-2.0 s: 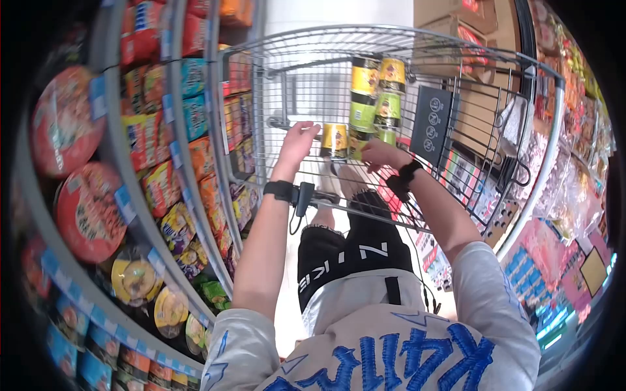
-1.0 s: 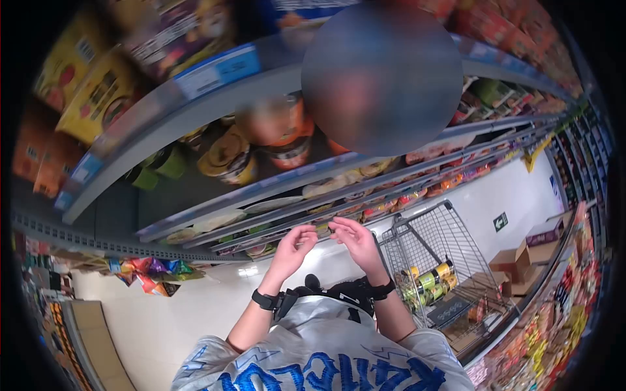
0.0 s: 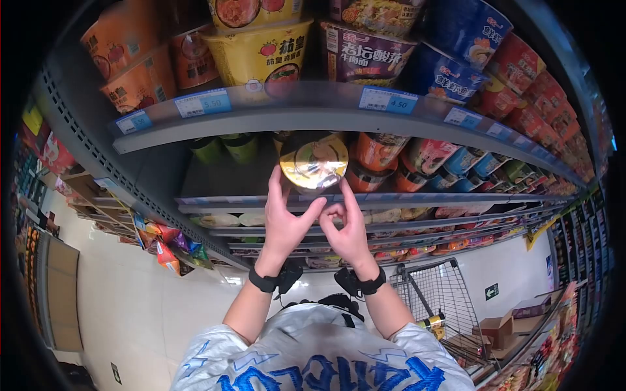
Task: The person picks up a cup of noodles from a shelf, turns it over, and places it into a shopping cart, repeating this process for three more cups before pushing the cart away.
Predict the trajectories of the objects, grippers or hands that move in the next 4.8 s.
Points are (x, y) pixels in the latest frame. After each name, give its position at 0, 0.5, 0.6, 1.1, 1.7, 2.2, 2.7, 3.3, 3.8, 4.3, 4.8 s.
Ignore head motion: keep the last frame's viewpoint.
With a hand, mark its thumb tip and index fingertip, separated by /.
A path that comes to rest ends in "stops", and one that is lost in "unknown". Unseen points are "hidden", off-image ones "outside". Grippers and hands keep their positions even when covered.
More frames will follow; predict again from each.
yellow noodle cup with black band: (313, 164) (308, 230) (313, 234) (322, 248) (328, 244) (336, 242) (323, 245) (334, 247) (322, 244) (338, 245) (331, 250)
left hand: (321, 201)/(284, 163) (317, 245)/(287, 203) (318, 249)/(293, 208) (312, 278)/(304, 218) (302, 248)/(305, 220) (303, 243)/(308, 225) (309, 261)/(307, 234) (315, 263)/(314, 237) (313, 265)/(305, 236) (323, 267)/(317, 237) (328, 279)/(316, 236)
right hand: (323, 216)/(342, 179) (336, 270)/(344, 245) (346, 260)/(359, 231) (358, 274)/(341, 249) (334, 288)/(367, 250) (355, 281)/(355, 252) (332, 289)/(359, 249) (347, 287)/(354, 255) (336, 294)/(363, 253) (347, 288)/(371, 252) (357, 281)/(353, 254)

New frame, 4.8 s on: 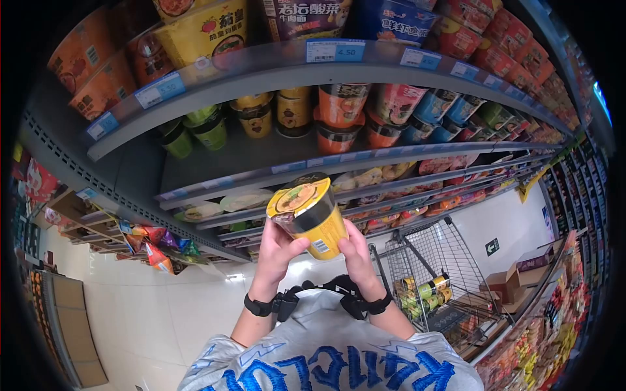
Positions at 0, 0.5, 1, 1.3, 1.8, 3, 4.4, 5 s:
yellow noodle cup with black band: (311, 216) (315, 210) (304, 213) (310, 203) (319, 209) (299, 214) (457, 236) (450, 257)
left hand: (307, 241)/(290, 201) (304, 232)/(293, 203) (288, 227)/(282, 195) (287, 213)/(283, 195) (295, 233)/(282, 194) (253, 227)/(273, 215) (450, 215)/(440, 214) (460, 243)/(451, 238)
right hand: (340, 240)/(332, 215) (325, 238)/(343, 209) (333, 235)/(320, 217) (322, 237)/(337, 202) (324, 241)/(339, 198) (316, 241)/(327, 219) (466, 251)/(470, 241) (461, 266)/(454, 264)

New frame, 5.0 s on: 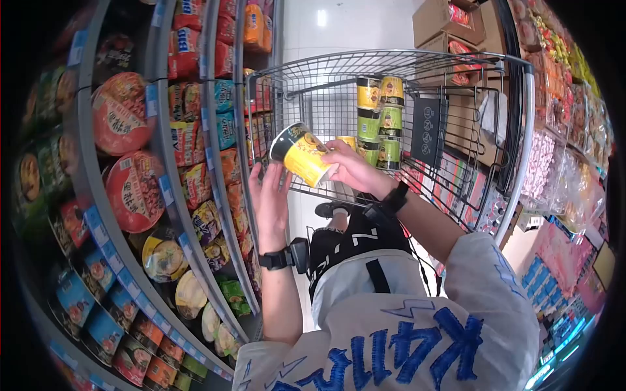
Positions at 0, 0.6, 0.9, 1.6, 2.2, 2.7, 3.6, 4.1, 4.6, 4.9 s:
yellow noodle cup with black band: (303, 155) (319, 143) (320, 148) (324, 147) (318, 152) stops
orange noodle cup with black band: (160, 371) (160, 371) (160, 371) (160, 371) (160, 371) (160, 371) (160, 371) (167, 372) (193, 387) (209, 380)
left hand: (269, 167)/(262, 161) (320, 139)/(300, 128) (322, 147)/(307, 134) (323, 151)/(310, 136) (306, 151)/(295, 139) (275, 270)/(268, 257) outside outside outside outside/(209, 389)
right hand: (325, 156)/(321, 147) (324, 152)/(335, 139) (329, 153)/(334, 146) (326, 151)/(327, 154) (334, 139)/(330, 143) (292, 216)/(285, 210) (177, 387)/(158, 379) outside/(158, 383) outside outside/(210, 383)

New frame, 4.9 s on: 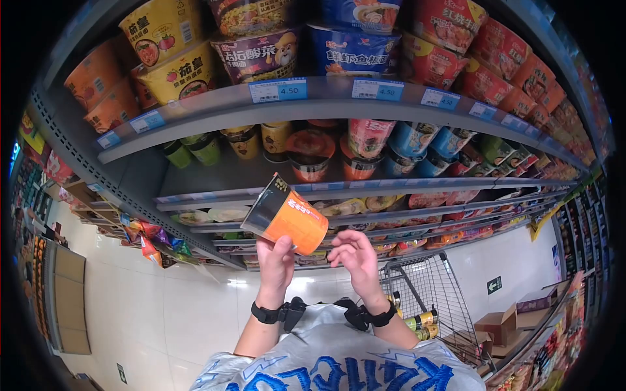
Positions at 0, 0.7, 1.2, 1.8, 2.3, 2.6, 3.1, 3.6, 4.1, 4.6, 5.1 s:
orange noodle cup with black band: (288, 217) (323, 212) (313, 217) (314, 212) (323, 213) (316, 213) (320, 209) (313, 222) (312, 215) (320, 217) (306, 217)
left hand: (288, 239)/(278, 213) (317, 242)/(296, 208) (311, 248)/(296, 211) (306, 238)/(296, 211) (314, 240)/(299, 208) (310, 235)/(293, 207) (306, 229)/(299, 210) (311, 254)/(294, 211) (300, 238)/(289, 212) (306, 241)/(293, 212) (292, 238)/(287, 212)
right hand: (337, 258)/(335, 237) (340, 257)/(354, 213) (366, 243)/(340, 218) (330, 255)/(352, 208) (361, 238)/(349, 212) (335, 252)/(354, 210) (333, 249)/(359, 205) (357, 243)/(337, 221) (325, 260)/(350, 215) (346, 250)/(348, 217) (348, 243)/(347, 216)

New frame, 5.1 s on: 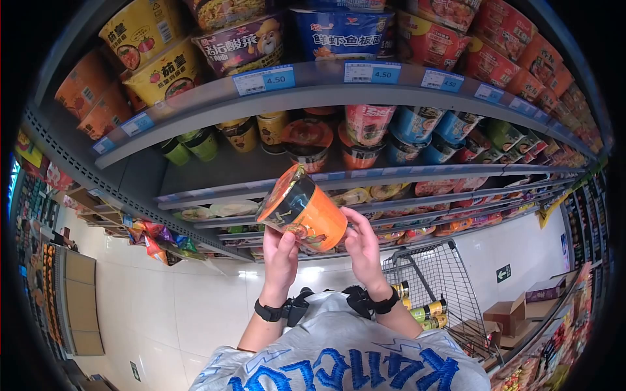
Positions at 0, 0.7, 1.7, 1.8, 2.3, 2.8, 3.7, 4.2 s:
orange noodle cup with black band: (303, 211) (304, 209) (326, 217) (325, 215) (304, 212) (289, 211) (306, 243) (412, 258)
left hand: (287, 234)/(283, 207) (293, 237)/(287, 207) (302, 242)/(291, 206) (301, 241)/(288, 204) (280, 222)/(263, 190) (260, 218)/(276, 212) (288, 234)/(293, 221) (398, 253)/(395, 231)
right hand: (346, 238)/(346, 209) (333, 255)/(349, 212) (334, 246)/(346, 206) (336, 244)/(345, 205) (332, 243)/(334, 207) (313, 235)/(313, 210) (326, 258)/(327, 248) (419, 273)/(428, 258)

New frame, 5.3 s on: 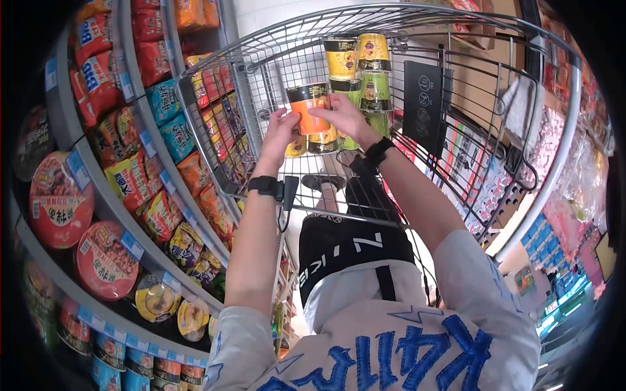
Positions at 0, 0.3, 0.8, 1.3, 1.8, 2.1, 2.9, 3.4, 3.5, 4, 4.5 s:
orange noodle cup with black band: (310, 109) (309, 101) (306, 87) (311, 86) (316, 94) (314, 95) (314, 95) (314, 95) (314, 95) hidden hidden
orange noodle cup with black band: (186, 366) (186, 366) (186, 366) (186, 366) (186, 366) (186, 366) (186, 366) (186, 366) (186, 366) (184, 367) (209, 390)
left hand: (295, 113)/(287, 109) (297, 100)/(295, 97) (273, 91)/(286, 90) (294, 92)/(295, 92) (307, 102)/(304, 93) (300, 103)/(296, 94) (243, 274)/(240, 264) (241, 347)/(235, 343) (234, 365)/(226, 362) (210, 386)/(200, 378) outside
right hand: (310, 111)/(326, 99) (311, 104)/(325, 90) (323, 87)/(323, 82) (320, 98)/(324, 83) (322, 107)/(327, 97) (328, 106)/(332, 94) (271, 226)/(261, 211) (240, 337)/(231, 334) (225, 358)/(215, 355) (208, 381)/(185, 376) outside

